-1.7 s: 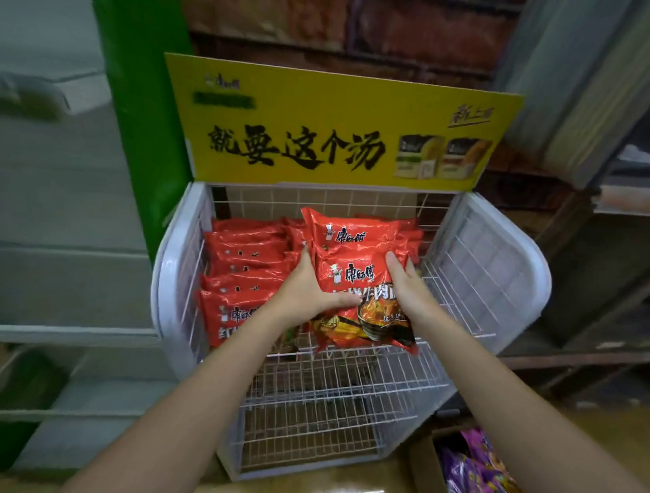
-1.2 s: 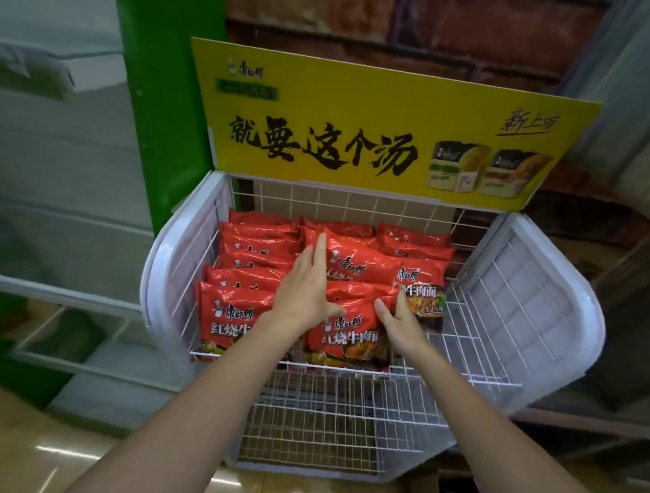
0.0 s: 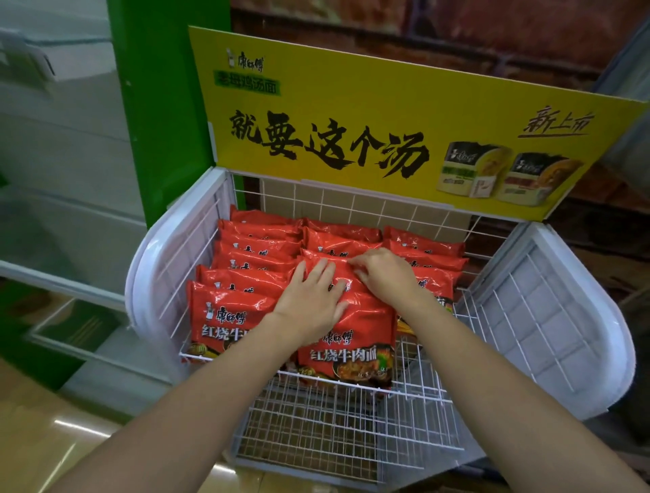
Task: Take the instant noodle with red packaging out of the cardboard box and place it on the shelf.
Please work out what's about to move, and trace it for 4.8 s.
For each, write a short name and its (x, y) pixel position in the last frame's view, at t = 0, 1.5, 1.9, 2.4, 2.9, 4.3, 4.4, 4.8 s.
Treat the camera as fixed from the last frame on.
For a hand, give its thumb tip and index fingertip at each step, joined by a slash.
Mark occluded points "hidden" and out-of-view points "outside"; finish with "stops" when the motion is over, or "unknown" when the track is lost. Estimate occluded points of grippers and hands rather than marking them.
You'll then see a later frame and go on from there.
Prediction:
left hand: (348, 299)/(346, 270) (451, 348)/(456, 321) outside outside outside outside outside outside
right hand: (355, 267)/(348, 257) (480, 337)/(462, 334) outside outside outside outside outside outside

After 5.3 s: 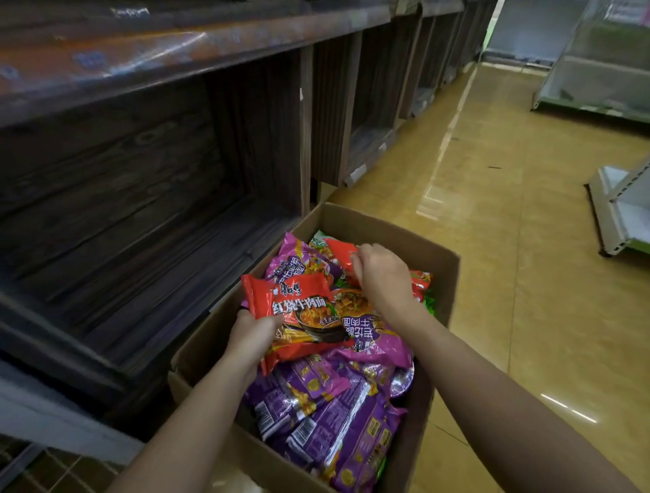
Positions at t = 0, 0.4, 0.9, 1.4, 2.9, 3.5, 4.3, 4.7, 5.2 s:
red noodle packet: (300, 317) (288, 328) (279, 282) (309, 287) (291, 285) (290, 283) (289, 286) (290, 287) (294, 283)
red noodle packet: (348, 259) (308, 290) (296, 325) (323, 332) (288, 335) (306, 325) (293, 330) (300, 323) (295, 313)
red noodle packet: (418, 284) (418, 284) (418, 284) (391, 277) (347, 346) (354, 464) (347, 372) (361, 399) (353, 386)
left hand: (285, 316)/(270, 311) (287, 318)/(285, 301) (281, 274)/(278, 291) (313, 304)/(293, 296) (300, 305)/(273, 297) (295, 300)/(263, 297) (296, 301)/(259, 302) (298, 300)/(262, 300) (295, 291)/(292, 304)
right hand: (353, 262)/(363, 265) (314, 286)/(313, 264) (294, 314)/(315, 280) (381, 290)/(403, 279) (371, 276)/(368, 289) (329, 390)/(316, 340) (362, 335)/(367, 275) (325, 348)/(357, 314) (343, 312)/(362, 287)

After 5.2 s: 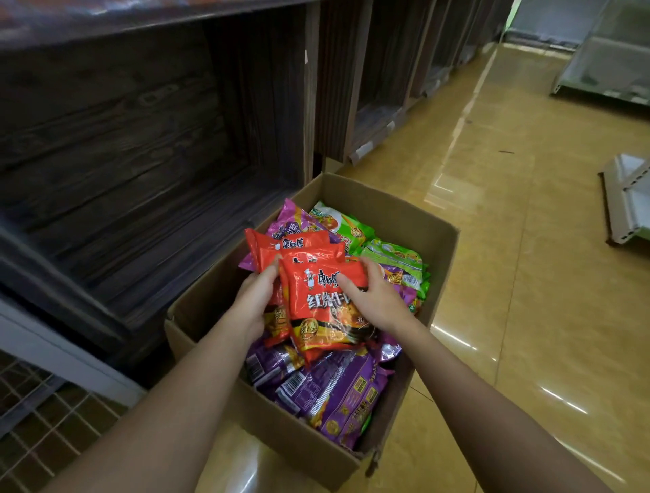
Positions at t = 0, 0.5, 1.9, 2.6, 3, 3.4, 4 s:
red noodle packet: (289, 274) (306, 251) hidden hidden hidden hidden hidden
left hand: (289, 249)/(287, 266) (312, 278)/(284, 254) unknown
right hand: (336, 273)/(357, 253) (334, 253)/(351, 245) unknown

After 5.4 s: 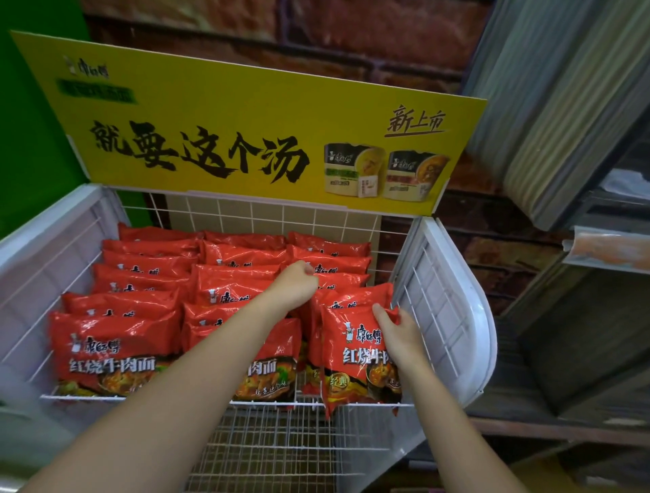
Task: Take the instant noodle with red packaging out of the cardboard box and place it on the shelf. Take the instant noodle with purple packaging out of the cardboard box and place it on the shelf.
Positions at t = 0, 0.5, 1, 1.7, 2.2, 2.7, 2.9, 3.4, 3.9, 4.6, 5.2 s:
red noodle packet: (361, 356) (354, 356) (351, 358) (347, 357) (346, 364) (346, 364) (346, 364) hidden hidden hidden hidden
left hand: (312, 280)/(314, 268) (358, 374)/(353, 293) (334, 386)/(342, 315) (345, 344)/(330, 306) (346, 341)/(345, 314) (441, 448)/(444, 428) outside outside outside outside outside
right hand: (372, 302)/(373, 309) (382, 302)/(379, 311) (356, 323)/(371, 307) (363, 316)/(369, 313) (389, 339)/(394, 330) (493, 473)/(480, 466) outside outside outside outside outside

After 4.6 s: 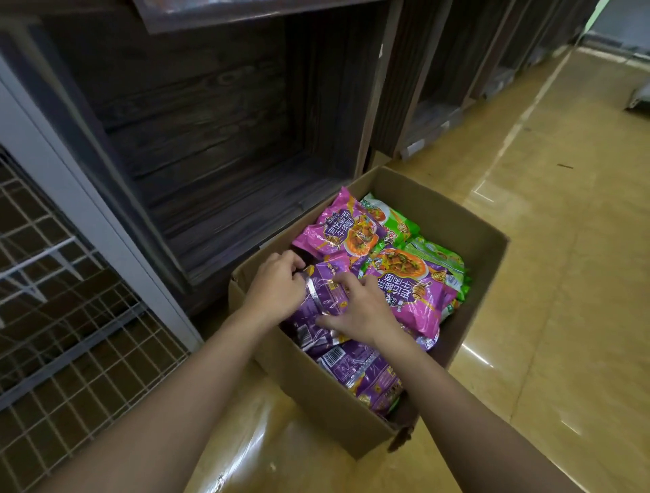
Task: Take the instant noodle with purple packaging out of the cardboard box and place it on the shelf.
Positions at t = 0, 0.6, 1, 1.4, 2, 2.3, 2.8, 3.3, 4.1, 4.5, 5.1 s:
purple noodle packet: (320, 297) (348, 301) (350, 296) (329, 299) (291, 283) (303, 269) (313, 272) (307, 254) (314, 244) (332, 238) (342, 241)
purple noodle packet: (340, 232) (340, 232) (340, 232) (342, 224) (353, 222) (323, 296) (334, 313) (329, 291) (322, 267) (334, 271) (340, 256)
purple noodle packet: (408, 288) (408, 288) (408, 288) (408, 288) (408, 288) (408, 288) (404, 278) (391, 279) (358, 289) (378, 314) (377, 313)
left hand: (296, 274)/(303, 264) (338, 278)/(312, 260) (321, 242)/(304, 222) (329, 292)/(313, 269) (289, 262)/(266, 261) (296, 245)/(299, 251) (312, 267)/(299, 268) (308, 256)/(298, 249) (313, 244)/(304, 243) (331, 249)/(324, 249) (363, 304)/(336, 258)
right hand: (313, 319)/(332, 279) (382, 258)/(360, 285) (360, 275)/(367, 253) (332, 241)/(342, 238) (358, 228)/(361, 225) (323, 290)/(330, 293) (380, 301)/(388, 280) (384, 261)/(402, 280) (356, 268)/(355, 248) (380, 254)/(397, 258) (380, 266)/(371, 274)

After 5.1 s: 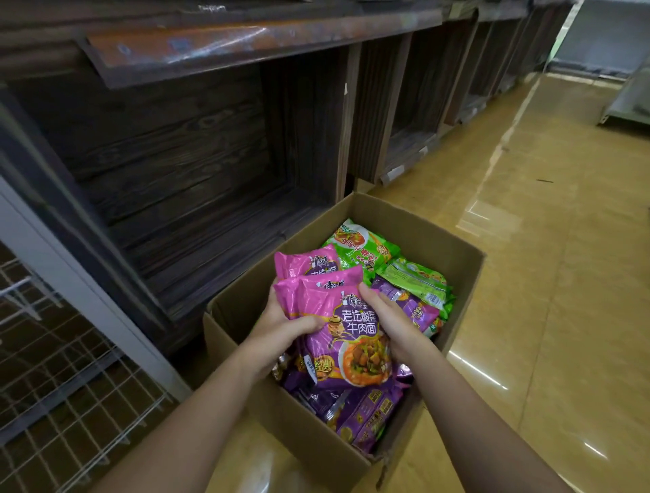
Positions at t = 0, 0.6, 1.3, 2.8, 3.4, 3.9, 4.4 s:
purple noodle packet: (308, 265) (319, 254) outside hidden hidden hidden hidden
purple noodle packet: (320, 282) (324, 272) outside hidden hidden hidden hidden
purple noodle packet: (345, 335) (332, 328) hidden hidden hidden hidden hidden
left hand: (330, 327)/(306, 283) (298, 257)/(304, 264) outside unknown
right hand: (352, 289)/(347, 297) (341, 273)/(351, 269) outside unknown

